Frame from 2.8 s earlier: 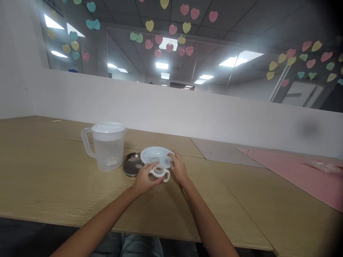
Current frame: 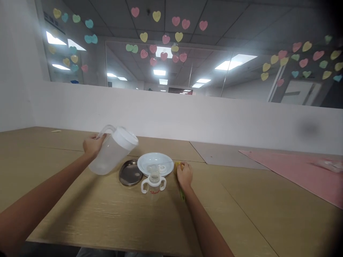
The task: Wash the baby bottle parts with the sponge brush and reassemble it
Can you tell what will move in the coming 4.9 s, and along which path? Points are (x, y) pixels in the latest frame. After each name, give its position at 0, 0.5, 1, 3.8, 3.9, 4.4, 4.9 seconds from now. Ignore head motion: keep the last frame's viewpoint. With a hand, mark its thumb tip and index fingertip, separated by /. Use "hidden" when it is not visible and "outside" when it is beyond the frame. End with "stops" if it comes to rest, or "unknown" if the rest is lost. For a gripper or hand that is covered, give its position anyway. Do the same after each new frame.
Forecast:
translucent plastic pitcher with lid: (113, 151) (121, 149) (121, 151) (104, 152) stops
yellow sponge brush with green handle: (178, 166) (178, 166) (178, 166) (185, 157) (185, 156) (181, 152) (179, 151)
left hand: (105, 134)/(101, 140) (122, 132)/(116, 135) (120, 133)/(113, 138) (154, 160)/(153, 160) (155, 162)/(151, 161) (153, 163)/(152, 160) (151, 167)/(155, 166)
right hand: (180, 165)/(180, 163) (179, 167)/(181, 167) (179, 166)/(181, 167) (186, 167)/(187, 168) (185, 166)/(188, 163) (183, 165)/(185, 159) (182, 165)/(183, 160)

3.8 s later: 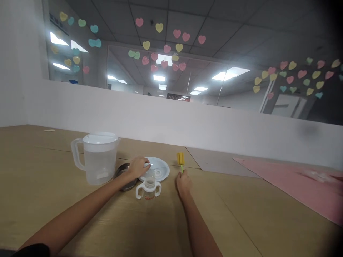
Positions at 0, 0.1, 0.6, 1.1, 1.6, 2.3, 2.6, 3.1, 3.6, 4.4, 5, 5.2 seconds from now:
yellow sponge brush with green handle: (181, 163) (181, 161) (177, 157) (175, 156) (163, 155) (161, 156) (162, 156) (161, 157) (160, 156) (158, 157) (157, 157) (151, 163)
clear plastic bottle cap: (150, 173) (150, 173) (150, 173) (150, 173) (150, 173) (150, 173) (150, 173) (150, 173) (150, 173) (150, 173) (143, 158) (135, 163)
clear bottle nipple with straw: hidden hidden hidden (150, 168) (151, 157) (153, 148) (153, 148) (154, 150) (136, 151) (129, 178) stops
left hand: (150, 164)/(149, 164) (151, 166)/(147, 165) (148, 168)/(148, 165) (147, 172)/(151, 171) (146, 155)/(154, 155) (156, 151)/(154, 150) (156, 151)/(153, 151) (156, 151)/(155, 153) (137, 152)/(136, 152) (143, 162)/(141, 159) (142, 162)/(142, 152) (136, 166)/(135, 156)
right hand: (181, 173)/(182, 173) (181, 172)/(184, 169) (179, 171)/(181, 165) (178, 170)/(179, 165) (168, 168)/(168, 170) (166, 169)/(166, 169) (167, 168)/(166, 168) (166, 169)/(165, 168) (166, 168)/(165, 168) (165, 169)/(165, 169) (166, 169)/(165, 169) (162, 171)/(161, 168)

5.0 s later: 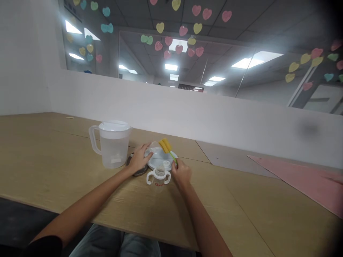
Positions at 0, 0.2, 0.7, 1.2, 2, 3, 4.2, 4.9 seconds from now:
yellow sponge brush with green handle: (168, 149) (161, 154) (158, 158) (159, 157) (163, 154) stops
clear plastic bottle cap: (153, 148) (146, 153) (150, 157) (147, 154) (138, 148) (140, 158) hidden hidden
clear bottle nipple with straw: (140, 166) (140, 166) (140, 166) (140, 166) (140, 166) hidden (151, 154) (150, 154)
left hand: (152, 153)/(152, 143) (147, 156)/(146, 146) (147, 162)/(150, 153) (143, 159)/(147, 150) (135, 153)/(134, 143) (139, 161)/(142, 154) (152, 156)/(151, 152) (149, 156)/(151, 152)
right hand: (175, 161)/(175, 161) (172, 163)/(171, 160) (172, 163)/(168, 159) (173, 163)/(170, 159) stops

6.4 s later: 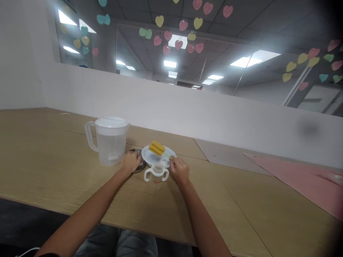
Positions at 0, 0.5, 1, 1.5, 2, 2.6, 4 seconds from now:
yellow sponge brush with green handle: (160, 151) (160, 151) (176, 145) (175, 145) (164, 155) (159, 156) (166, 148)
white bottle collar ring: (163, 161) (163, 161) (165, 158) (162, 146) (154, 150) (152, 152) (139, 158)
left hand: (138, 154)/(137, 156) (136, 149)/(140, 145) (165, 157)/(166, 159) (159, 149)/(160, 149) (150, 153)/(151, 152) (152, 153)/(150, 148) (139, 160)/(139, 148)
right hand: (172, 159)/(170, 158) (172, 159)/(170, 158) (181, 156)/(179, 158) (180, 156)/(178, 158) (173, 161)/(172, 159) (169, 161)/(168, 159) (174, 157)/(175, 160)

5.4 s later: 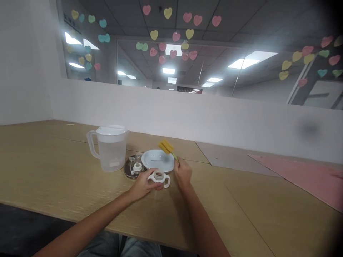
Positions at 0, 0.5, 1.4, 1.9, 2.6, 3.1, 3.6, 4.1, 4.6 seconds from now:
yellow sponge brush with green handle: (169, 149) (164, 137) (143, 153) (152, 148) (172, 158) (169, 156) stops
clear baby bottle with white handles: (159, 181) (157, 177) (147, 148) (147, 141) (157, 158) (157, 175) (155, 177) stops
left hand: (161, 183)/(161, 171) (160, 184)/(162, 169) (149, 155)/(156, 147) (149, 146)/(156, 138) (158, 153)/(157, 146) (162, 180)/(158, 165) (140, 161)/(142, 158) (135, 165)/(135, 169) (134, 165)/(134, 167)
right hand: (178, 159)/(176, 158) (179, 158)/(178, 150) (165, 162)/(164, 160) (177, 160)/(175, 159) (183, 169)/(182, 170) (180, 160)/(180, 158) (176, 160)/(175, 158) stops

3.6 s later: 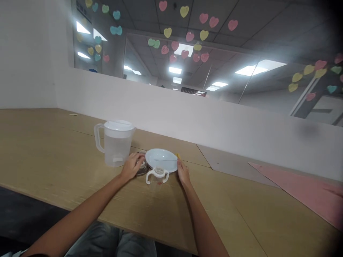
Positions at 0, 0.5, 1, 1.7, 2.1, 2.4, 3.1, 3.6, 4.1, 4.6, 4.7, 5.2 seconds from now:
clear bottle nipple with straw: (135, 158) (134, 158) (134, 158) (157, 159) (157, 162) (156, 161) (156, 161) (156, 162) (157, 162) stops
left hand: (144, 159)/(146, 156) (138, 163)/(136, 166) (136, 162)/(136, 165) (157, 157)/(159, 157) (158, 160)/(159, 160) (157, 162)/(159, 162) (155, 162)/(158, 162) (157, 161)/(160, 161) stops
right hand: (178, 161)/(177, 159) (180, 160)/(178, 157) (179, 159)/(177, 158) (176, 159)/(174, 156) (168, 164)/(165, 160) (171, 167)/(167, 163) (162, 183)/(158, 183) (159, 181)/(154, 180) (161, 176)/(155, 171) (159, 176)/(153, 170) (160, 174)/(153, 168) (160, 166)/(156, 164)

